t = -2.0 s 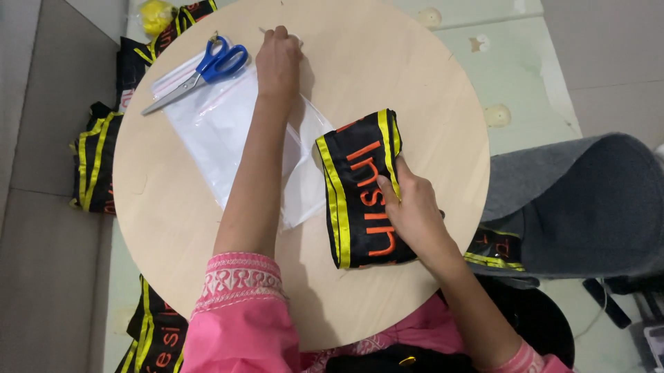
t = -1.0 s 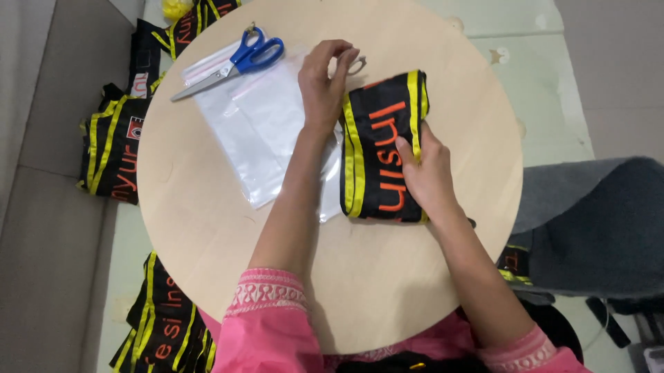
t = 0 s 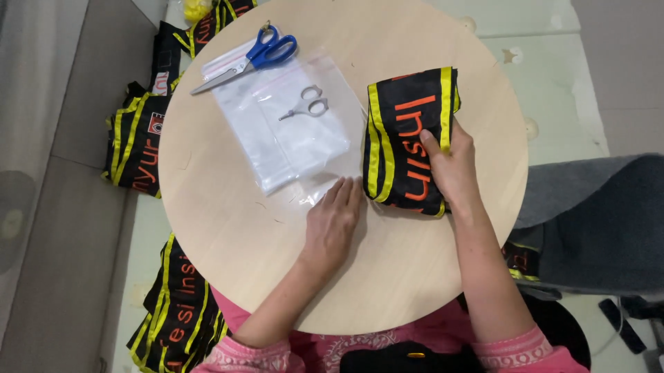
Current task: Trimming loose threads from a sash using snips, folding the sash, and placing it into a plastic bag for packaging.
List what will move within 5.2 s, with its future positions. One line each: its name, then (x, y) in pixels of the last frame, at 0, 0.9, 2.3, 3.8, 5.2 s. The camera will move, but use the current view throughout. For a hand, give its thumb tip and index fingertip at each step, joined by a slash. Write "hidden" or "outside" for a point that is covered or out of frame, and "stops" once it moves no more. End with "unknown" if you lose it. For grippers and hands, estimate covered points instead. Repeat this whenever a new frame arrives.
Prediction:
folded black sash with yellow trim: (411, 141) (439, 149) (488, 309) (487, 319) (488, 307)
clear plastic bag: (324, 161) (321, 175) (310, 259) (332, 311) (297, 257)
left hand: (356, 201)/(360, 181) (301, 133)/(303, 127) (368, 303)/(374, 308) (394, 275)/(393, 263) (331, 302)/(327, 295)
right hand: (421, 131)/(421, 115) (446, 141)/(452, 132) (507, 305)/(506, 276) (496, 309)/(491, 290) (493, 297)/(493, 286)

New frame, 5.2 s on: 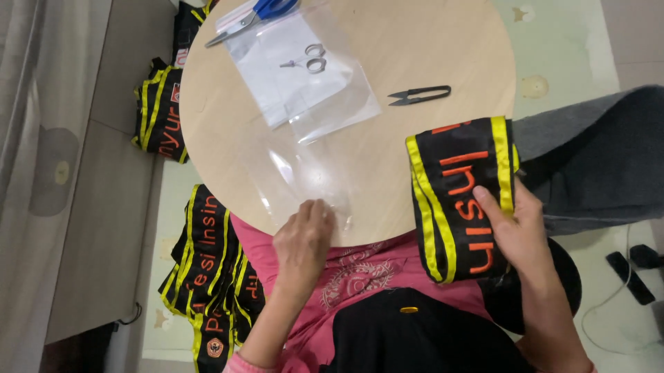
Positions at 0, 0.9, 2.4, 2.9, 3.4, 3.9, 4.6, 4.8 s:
folded black sash with yellow trim: (463, 199) (440, 233) (422, 230) (426, 231) (422, 232) (439, 225) (446, 229) (438, 231)
clear plastic bag: (299, 178) (303, 162) (310, 185) (309, 185) (308, 184) (315, 186) stops
left hand: (328, 213)/(324, 209) (328, 211)/(329, 201) (344, 200)/(350, 196) (343, 195)/(347, 191) (340, 191)/(332, 174) (343, 198)/(351, 175) (378, 200)/(374, 195) (376, 204)/(374, 198)
right hand: (467, 189)/(468, 181) (443, 220)/(438, 207) (432, 224)/(429, 203) (434, 222)/(430, 204) (432, 223)/(427, 207) (452, 219)/(456, 201) (462, 223)/(462, 204) (449, 227)/(446, 208)

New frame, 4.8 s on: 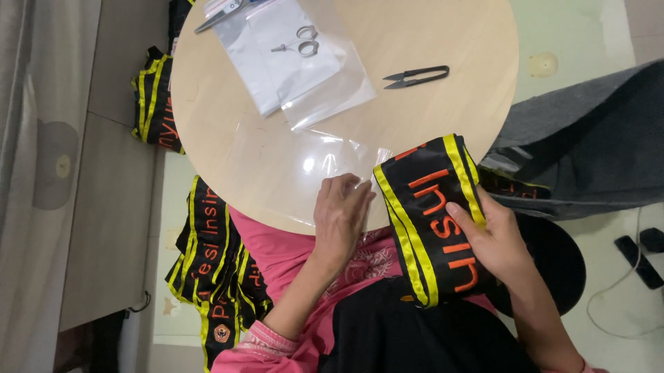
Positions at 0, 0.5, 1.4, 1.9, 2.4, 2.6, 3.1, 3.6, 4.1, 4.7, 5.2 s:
folded black sash with yellow trim: (434, 218) (433, 217) (430, 217) (407, 229) (400, 230) (402, 231) (398, 242) (385, 250) (381, 233) (384, 225) (384, 227)
clear plastic bag: (307, 177) (308, 176) (305, 174) (299, 170) (304, 171) (310, 166) (319, 167) (316, 167) (335, 161) (362, 146) (373, 151)
left hand: (371, 191)/(369, 185) (363, 185)/(358, 182) (345, 177)/(346, 179) (355, 180)/(354, 182) (349, 175)/(348, 176) (351, 173)/(355, 174) (397, 193)/(398, 181) (384, 198)/(382, 193) (341, 190)/(294, 171) (353, 194)/(339, 162) (356, 198)/(349, 174)
right hand: (445, 213)/(442, 194) (447, 211)/(446, 192) (443, 209)/(446, 186) (410, 216)/(405, 197) (398, 217)/(393, 195) (401, 214)/(397, 195) (409, 222)/(388, 206) (384, 202)/(378, 211) (392, 187)/(394, 210) (425, 196)/(421, 221) (415, 196)/(408, 206)

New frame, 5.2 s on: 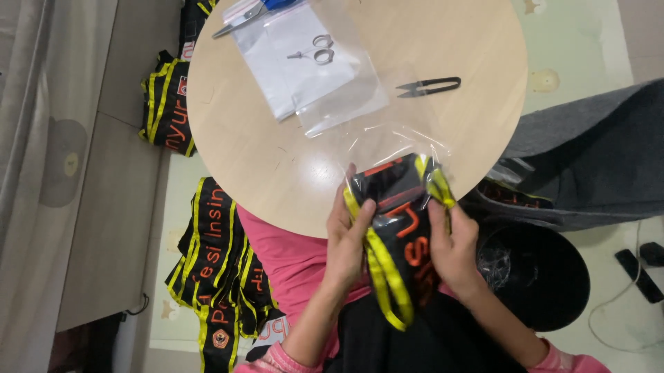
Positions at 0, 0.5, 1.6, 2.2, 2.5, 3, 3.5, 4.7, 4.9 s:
folded black sash with yellow trim: (398, 230) (401, 237) (413, 216) (414, 204) (420, 200) (421, 195) (413, 205) (374, 155) (377, 147)
clear plastic bag: (389, 155) (385, 157) (403, 161) (406, 154) (413, 152) (414, 148) (406, 159) (358, 126) (367, 136)
small grey scissors: (314, 52) (314, 52) (314, 52) (314, 52) (313, 88) (317, 69) stops
clear plastic bag: (333, 73) (333, 73) (333, 73) (333, 73) (336, 77) (346, 57) stops
left hand: (372, 200)/(365, 177) (392, 211)/(385, 199) (331, 155)/(297, 134) (357, 153)/(337, 128) (332, 112)/(312, 93) (285, 168)/(238, 160) (278, 146)/(237, 135) (383, 162)/(369, 160) (410, 180)/(395, 174)
right hand: (430, 200)/(422, 211) (413, 204)/(435, 194) (429, 200)/(429, 225) (433, 188)/(431, 215) (439, 186)/(438, 212) (438, 178)/(438, 207) (430, 187)/(432, 216) (394, 188)/(403, 181) (398, 172)/(413, 166)

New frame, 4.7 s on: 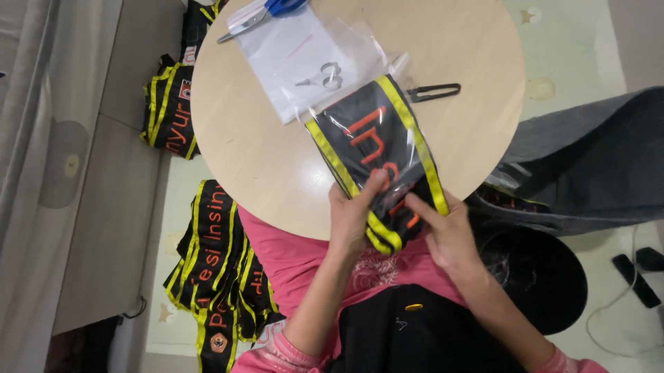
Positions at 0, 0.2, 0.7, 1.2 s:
folded black sash with yellow trim: (378, 161) (381, 153) (388, 145) (378, 154)
clear plastic bag: (363, 133) (372, 142) (386, 144) (378, 156)
left hand: (387, 168)/(372, 165) (413, 186)/(398, 179) (409, 210)/(398, 197) (400, 229)/(377, 204)
right hand: (397, 193)/(406, 187) (402, 177)/(416, 172) (403, 185)/(438, 154) (390, 211)/(394, 203)

